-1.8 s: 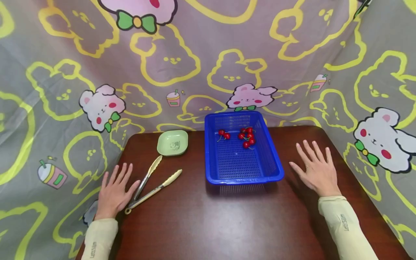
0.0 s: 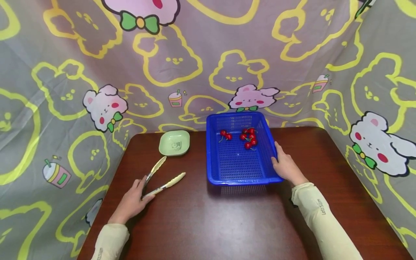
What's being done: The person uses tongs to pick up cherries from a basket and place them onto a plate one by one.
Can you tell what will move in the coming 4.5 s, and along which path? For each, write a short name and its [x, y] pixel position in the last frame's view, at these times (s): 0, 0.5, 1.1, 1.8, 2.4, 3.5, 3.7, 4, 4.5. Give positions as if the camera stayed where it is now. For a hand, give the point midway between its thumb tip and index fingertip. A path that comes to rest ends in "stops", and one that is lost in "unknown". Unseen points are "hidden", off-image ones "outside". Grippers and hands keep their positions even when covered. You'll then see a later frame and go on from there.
metal tongs with cream tips: [154, 185] [153, 182] [160, 173] [177, 158] [190, 149] [218, 142] [219, 144] [223, 146] [226, 148]
left hand: [149, 186] [148, 184] [154, 175] [172, 159] [187, 150] [217, 142] [220, 144] [224, 146] [227, 149]

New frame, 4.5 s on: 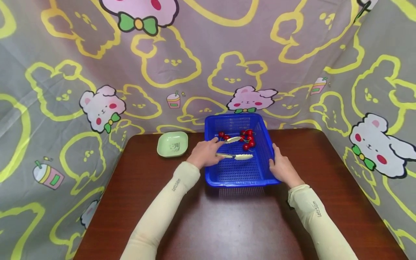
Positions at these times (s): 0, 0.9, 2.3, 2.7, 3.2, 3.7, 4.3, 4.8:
metal tongs with cream tips: [224, 149] [228, 151] [230, 150] [230, 150] [229, 148] [226, 147] [218, 145] [206, 141]
red cherry: [246, 147] [246, 147] [251, 149] [252, 147] [251, 145] [248, 141] [239, 137] [228, 131]
left hand: [225, 150] [228, 151] [230, 151] [230, 150] [228, 150] [223, 150] [214, 149] [202, 145]

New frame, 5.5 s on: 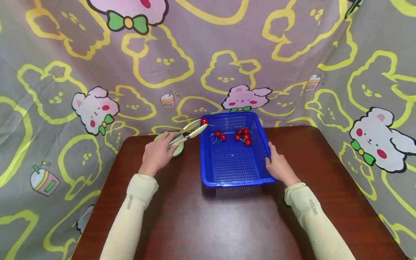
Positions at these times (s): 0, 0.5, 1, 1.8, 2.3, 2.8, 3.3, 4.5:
metal tongs with cream tips: [183, 136] [173, 134] [166, 137] [162, 143] [161, 146] [161, 148] [161, 148] [155, 147]
red cherry: [204, 122] [192, 120] [183, 124] [178, 131] [177, 134] [177, 137] stops
left hand: [180, 139] [169, 139] [161, 142] [157, 148] [156, 150] [156, 151] [156, 153] [153, 147]

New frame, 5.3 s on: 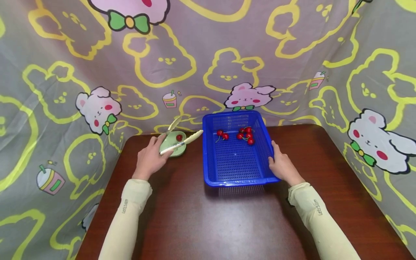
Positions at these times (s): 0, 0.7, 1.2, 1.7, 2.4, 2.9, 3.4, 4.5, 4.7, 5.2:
metal tongs with cream tips: [172, 142] [195, 138] [208, 138] [217, 138] [220, 139] [222, 139] stops
left hand: [169, 142] [193, 138] [206, 138] [214, 139] [219, 139] stops

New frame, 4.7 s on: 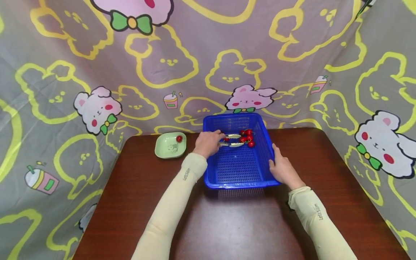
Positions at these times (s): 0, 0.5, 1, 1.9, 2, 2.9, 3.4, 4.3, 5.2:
metal tongs with cream tips: [225, 141] [225, 141] [220, 140] [213, 138] [213, 138] [197, 137] [183, 138] [161, 144] [155, 148]
red cherry: [243, 139] [243, 139] [240, 137] [235, 132] [235, 131] [220, 127] [203, 126] [179, 130] [172, 136]
left hand: [224, 141] [223, 141] [219, 141] [212, 140] [211, 140] [195, 139] [178, 142] [155, 148] [149, 153]

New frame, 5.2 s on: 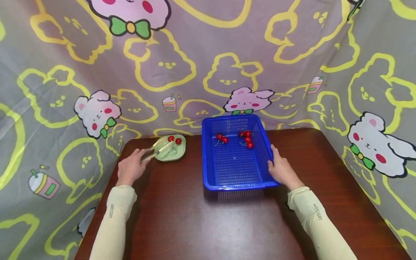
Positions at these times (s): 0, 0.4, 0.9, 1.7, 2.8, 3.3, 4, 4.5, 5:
metal tongs with cream tips: [154, 150] [154, 151] [156, 151] [159, 147] [186, 143] [197, 142] [219, 146] [227, 146] [229, 145]
left hand: [149, 155] [148, 156] [150, 155] [155, 149] [184, 144] [196, 144] [218, 147] [226, 147] [229, 145]

